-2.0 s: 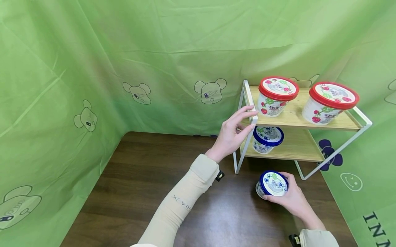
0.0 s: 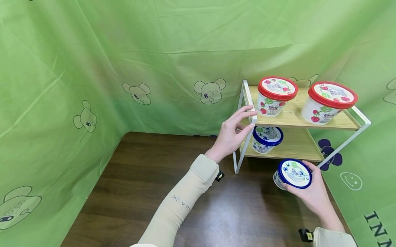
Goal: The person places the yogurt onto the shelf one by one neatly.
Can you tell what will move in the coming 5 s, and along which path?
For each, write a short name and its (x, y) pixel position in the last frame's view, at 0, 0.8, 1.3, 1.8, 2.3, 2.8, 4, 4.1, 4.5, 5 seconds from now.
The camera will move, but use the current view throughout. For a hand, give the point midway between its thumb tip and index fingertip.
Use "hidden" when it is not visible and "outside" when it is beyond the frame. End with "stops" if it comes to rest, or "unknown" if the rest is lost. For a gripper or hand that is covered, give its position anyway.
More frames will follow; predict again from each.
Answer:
blue-lidded yogurt cup: (292, 176) (300, 171) (306, 165) (308, 158) (310, 153) (307, 146) (302, 141) (299, 141) (293, 138) (292, 139)
right hand: (301, 174) (311, 170) (317, 163) (319, 156) (321, 151) (317, 144) (315, 134) (315, 135) (311, 129) (305, 125)

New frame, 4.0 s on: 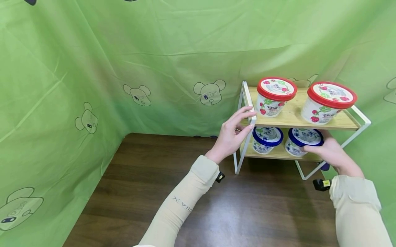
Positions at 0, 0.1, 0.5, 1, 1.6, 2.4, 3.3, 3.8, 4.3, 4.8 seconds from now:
blue-lidded yogurt cup: (303, 141) (300, 141) (293, 139) (292, 139) (295, 139) (297, 138) (300, 138) stops
right hand: (315, 134) (316, 135) (311, 129) (305, 125) (307, 124) (308, 127) (311, 130) (311, 130) (314, 129) (313, 123)

